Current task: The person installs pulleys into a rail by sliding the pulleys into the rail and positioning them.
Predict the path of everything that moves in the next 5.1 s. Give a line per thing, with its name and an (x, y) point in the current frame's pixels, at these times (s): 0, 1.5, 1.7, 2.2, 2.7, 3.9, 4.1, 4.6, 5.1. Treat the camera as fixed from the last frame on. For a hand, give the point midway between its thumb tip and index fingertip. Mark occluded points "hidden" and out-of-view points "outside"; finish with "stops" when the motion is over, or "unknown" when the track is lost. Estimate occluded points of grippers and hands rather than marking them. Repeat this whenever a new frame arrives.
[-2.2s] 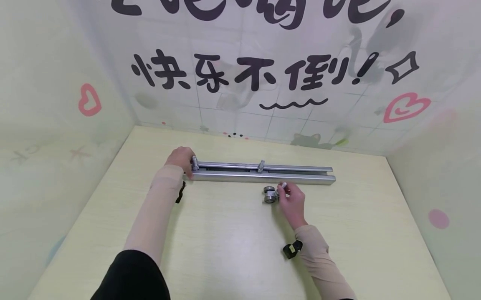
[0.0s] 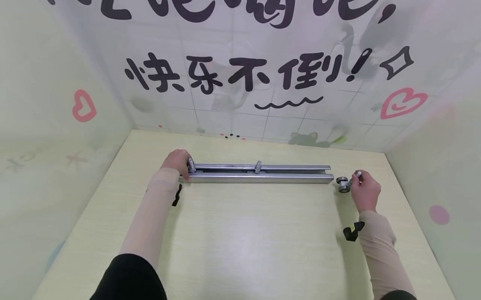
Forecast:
metal pulley with bolt: (346, 182) (337, 172) (337, 172) (333, 170) (331, 170) (332, 170) (329, 170) (327, 170) hidden
right hand: (348, 173) (337, 163) (335, 163) (331, 163) (329, 163) (329, 164) (326, 163) (324, 164) unknown

